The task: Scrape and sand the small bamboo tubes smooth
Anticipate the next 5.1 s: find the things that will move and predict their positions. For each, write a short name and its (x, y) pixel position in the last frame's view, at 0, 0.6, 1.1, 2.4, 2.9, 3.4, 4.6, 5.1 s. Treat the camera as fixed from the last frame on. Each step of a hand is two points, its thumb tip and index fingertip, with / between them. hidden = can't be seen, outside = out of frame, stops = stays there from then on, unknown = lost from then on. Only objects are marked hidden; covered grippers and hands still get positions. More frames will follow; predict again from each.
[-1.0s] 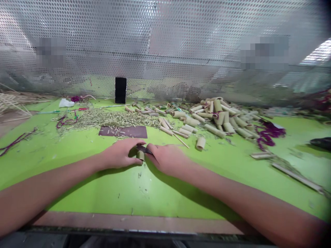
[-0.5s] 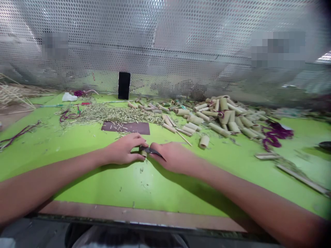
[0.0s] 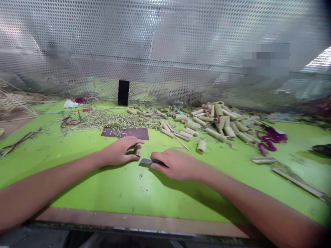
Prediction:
black-handled knife: (151, 162) (148, 152) (149, 156) (151, 156) (151, 156) (149, 156) (151, 155) (148, 157)
short bamboo tube: (138, 149) (142, 158) (141, 159) (142, 159) (141, 159) (139, 158) (140, 156) (136, 151)
left hand: (139, 159)/(144, 145) (143, 165)/(147, 148) (141, 163)/(148, 153) (142, 152)/(140, 153) (140, 152)/(141, 153) (134, 144)/(139, 145) (138, 151)/(138, 154) (135, 145)/(137, 147)
right hand: (153, 164)/(157, 167) (148, 153)/(151, 156) (149, 159)/(152, 160) stops

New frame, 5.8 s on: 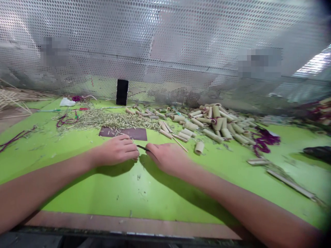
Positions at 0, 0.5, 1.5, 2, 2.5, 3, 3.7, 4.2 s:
black-handled knife: (145, 149) (144, 151) (145, 155) (143, 154) (145, 154) (146, 158) stops
short bamboo tube: (135, 158) (134, 153) (138, 163) (137, 162) (139, 160) (140, 160) (141, 164) (141, 165)
left hand: (136, 153)/(137, 155) (132, 147)/(134, 150) (137, 160)/(138, 162) (137, 154)/(137, 154) (141, 167)/(143, 150) (139, 169)/(144, 150) (141, 161)/(145, 160) (139, 161)/(142, 161)
right hand: (149, 152)/(152, 154) (147, 153)/(149, 154) (146, 156)/(151, 160) (145, 156)/(150, 159) (145, 155)/(150, 156) (145, 157)/(151, 162) stops

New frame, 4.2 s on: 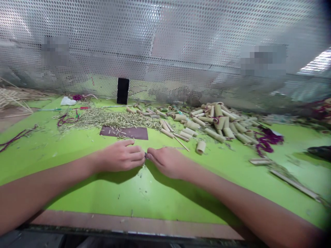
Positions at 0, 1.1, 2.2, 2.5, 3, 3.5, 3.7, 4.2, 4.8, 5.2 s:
short bamboo tube: (142, 164) (140, 162) (134, 157) (137, 159) (139, 157) (139, 159) stops
left hand: (140, 159)/(143, 160) (139, 159)/(140, 158) (139, 165)/(142, 144) (140, 166)/(146, 146) (140, 164)/(140, 150) (140, 165)/(142, 154) (140, 166)/(145, 154) (142, 167)/(142, 154) (141, 167)/(144, 151) (142, 167)/(142, 157)
right hand: (147, 154)/(152, 160) (146, 153)/(152, 159) (145, 154)/(149, 156) (143, 154)/(145, 153) (143, 152)/(148, 155) (145, 155)/(149, 157) (147, 156)/(150, 159) (144, 155)/(148, 157) (146, 156)/(150, 160) (145, 157)/(147, 158)

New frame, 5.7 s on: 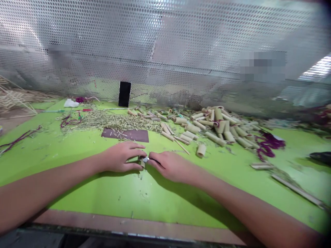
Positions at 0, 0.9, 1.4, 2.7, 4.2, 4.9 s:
black-handled knife: (149, 159) (148, 154) (148, 155) (147, 154) stops
left hand: (142, 170)/(147, 156) (141, 160)/(141, 160) (143, 158)/(140, 158) (129, 134)/(131, 136) (141, 167)/(147, 148) (144, 168)/(147, 151)
right hand: (148, 160)/(151, 164) (150, 155)/(154, 160) (148, 156)/(154, 161) (148, 155)/(152, 159) stops

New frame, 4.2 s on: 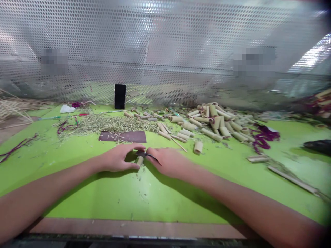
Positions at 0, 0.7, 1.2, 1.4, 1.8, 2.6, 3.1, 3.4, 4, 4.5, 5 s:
left hand: (141, 168)/(146, 148) (144, 169)/(145, 151) (145, 169)/(142, 156) (143, 168)/(143, 157) (143, 169)/(144, 158) (139, 167)/(142, 160) (139, 166)/(140, 160) (140, 167)/(145, 156) (136, 165)/(141, 162) (143, 160)/(139, 161) (144, 160)/(138, 160)
right hand: (147, 155)/(151, 158) (146, 156)/(149, 157) (147, 157)/(151, 159) (147, 159)/(151, 161) (148, 162)/(151, 164) stops

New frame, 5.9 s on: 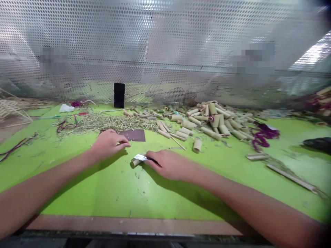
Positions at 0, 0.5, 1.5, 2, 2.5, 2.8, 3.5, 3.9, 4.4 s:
left hand: (131, 145)/(129, 147) (140, 166)/(142, 149) (139, 157)/(139, 157) (138, 154)/(142, 154) (137, 156)/(137, 156) (135, 151)/(138, 152) (137, 166)/(143, 148) (141, 166)/(140, 153) (140, 166)/(140, 155)

